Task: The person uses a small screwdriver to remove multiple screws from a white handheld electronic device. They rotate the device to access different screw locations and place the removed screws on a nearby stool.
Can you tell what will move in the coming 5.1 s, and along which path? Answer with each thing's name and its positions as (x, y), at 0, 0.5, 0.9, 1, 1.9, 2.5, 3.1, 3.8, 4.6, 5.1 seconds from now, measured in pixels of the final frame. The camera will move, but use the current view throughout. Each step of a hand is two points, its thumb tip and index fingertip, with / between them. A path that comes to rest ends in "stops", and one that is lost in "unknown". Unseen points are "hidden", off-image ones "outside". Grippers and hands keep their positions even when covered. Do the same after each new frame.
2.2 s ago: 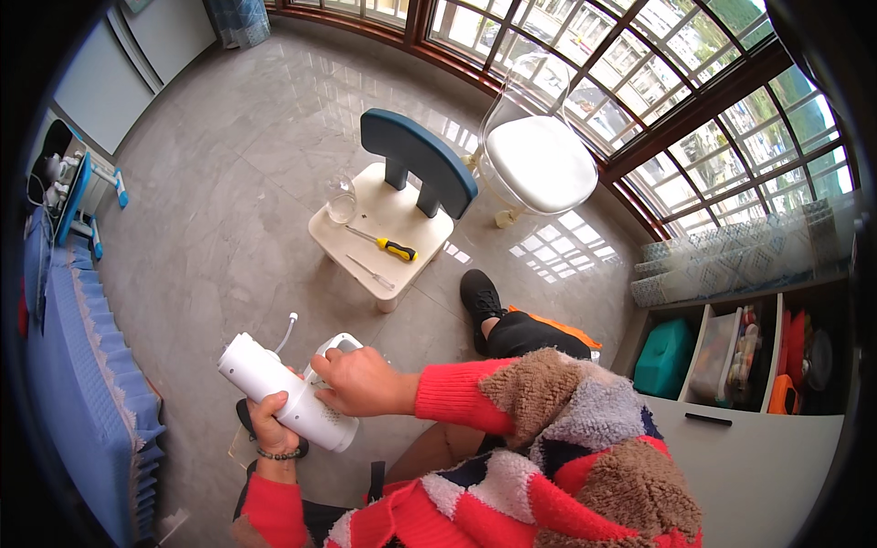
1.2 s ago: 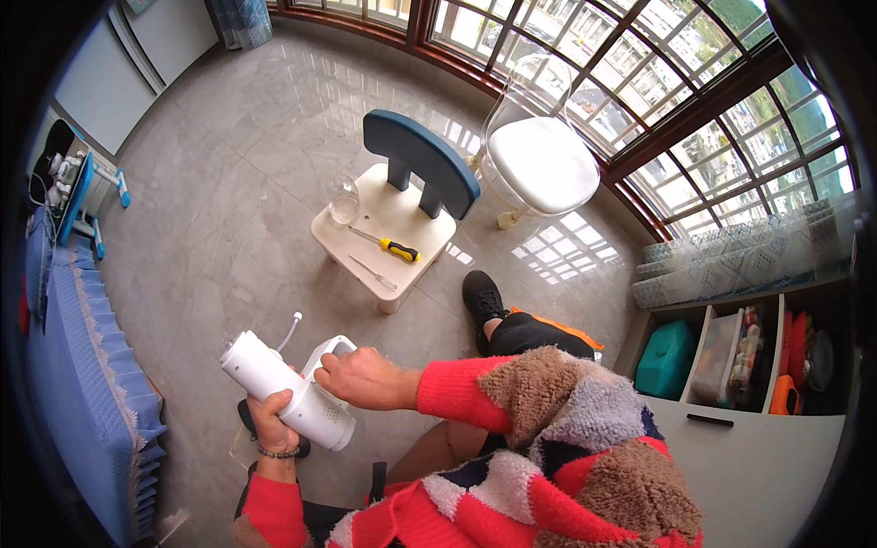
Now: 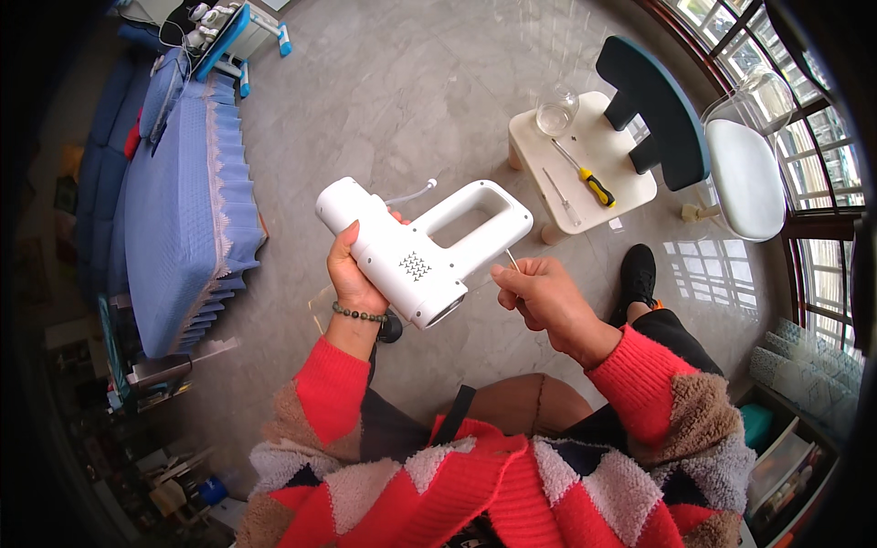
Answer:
white handheld spray gun: (408, 252) (399, 255) (417, 257) (417, 269) (372, 231) (420, 285) (410, 284) (405, 280) (403, 274) (400, 272)
small black screwdriver: (518, 270) (504, 281) (517, 275) (518, 275) (498, 288) (461, 364) (457, 376) (458, 379) (465, 389) (462, 388)
left hand: (356, 226)/(384, 208) (343, 249)/(374, 200) (368, 253)/(394, 203) (384, 268)/(411, 228) (375, 252)/(371, 217) (413, 294)/(424, 271) (401, 295)/(413, 269) (397, 293)/(406, 267) (395, 291)/(406, 255) (391, 285)/(404, 262)
right hand: (494, 268)/(504, 292) (475, 280)/(470, 299) (485, 257)/(479, 285) (486, 263)/(479, 288) (477, 286)/(471, 299) (468, 368)/(468, 374) (467, 385)/(470, 392) (477, 399)/(474, 403) (486, 408)/(482, 410) (470, 401)/(477, 406)

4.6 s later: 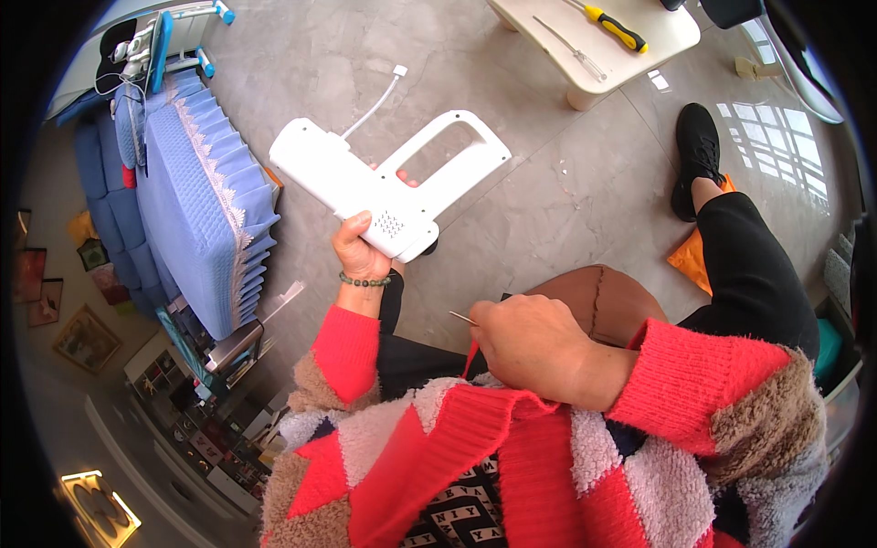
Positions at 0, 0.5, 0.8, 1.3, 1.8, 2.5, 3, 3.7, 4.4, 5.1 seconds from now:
white handheld spray gun: (377, 192) (379, 188) (379, 187) (384, 183) (378, 179) (371, 159) (367, 146) (372, 141) (369, 125) (362, 121)
small black screwdriver: (471, 322) (465, 323) (462, 321) (465, 322) (458, 318) (524, 109) outside outside outside (432, 130)
left hand: (365, 217)/(379, 167) (366, 208)/(387, 173) (367, 208)/(382, 170) (376, 193)/(384, 171) (367, 195)/(383, 162) (360, 170)/(372, 148) (362, 161)/(375, 136) (369, 157)/(379, 133) (346, 144)/(372, 114) (348, 132)/(369, 105)
right hand: (499, 345)/(498, 345) (475, 339)/(489, 342) (491, 347)/(490, 349) (475, 336)/(488, 338) (470, 332)/(484, 336) (510, 119)/(528, 117) outside outside outside (394, 171)/(401, 170)

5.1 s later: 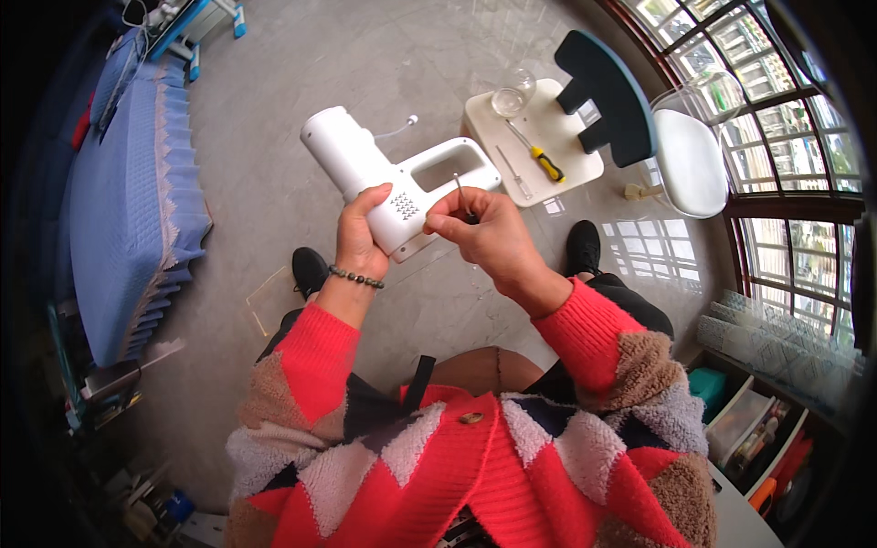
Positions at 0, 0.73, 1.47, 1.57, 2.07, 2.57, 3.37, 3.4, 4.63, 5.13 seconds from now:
white handheld spray gun: (388, 184) (385, 188) (385, 185) (385, 187) (374, 185) (381, 229) (393, 233) (393, 233) (398, 231) (393, 221)
small black screwdriver: (465, 204) (445, 240) (454, 242) (454, 244) (461, 235) (421, 298) (425, 294) (424, 295) hidden hidden
left hand: (383, 186)/(390, 175) (394, 189)/(389, 180) (402, 189)/(395, 178) (403, 190)/(395, 179) (388, 189)/(383, 179) (375, 232)/(382, 223) (389, 240)/(394, 230) (389, 241)/(395, 230) (400, 250)/(396, 231) (402, 245)/(386, 218)
right hand: (431, 221)/(433, 223) (422, 251)/(421, 240) (431, 252)/(434, 243) (432, 252)/(437, 245) (441, 239)/(436, 232) (440, 312)/(449, 309) (442, 309)/(447, 303) (445, 309)/(446, 304) (426, 311)/(428, 307) (427, 310)/(431, 304)

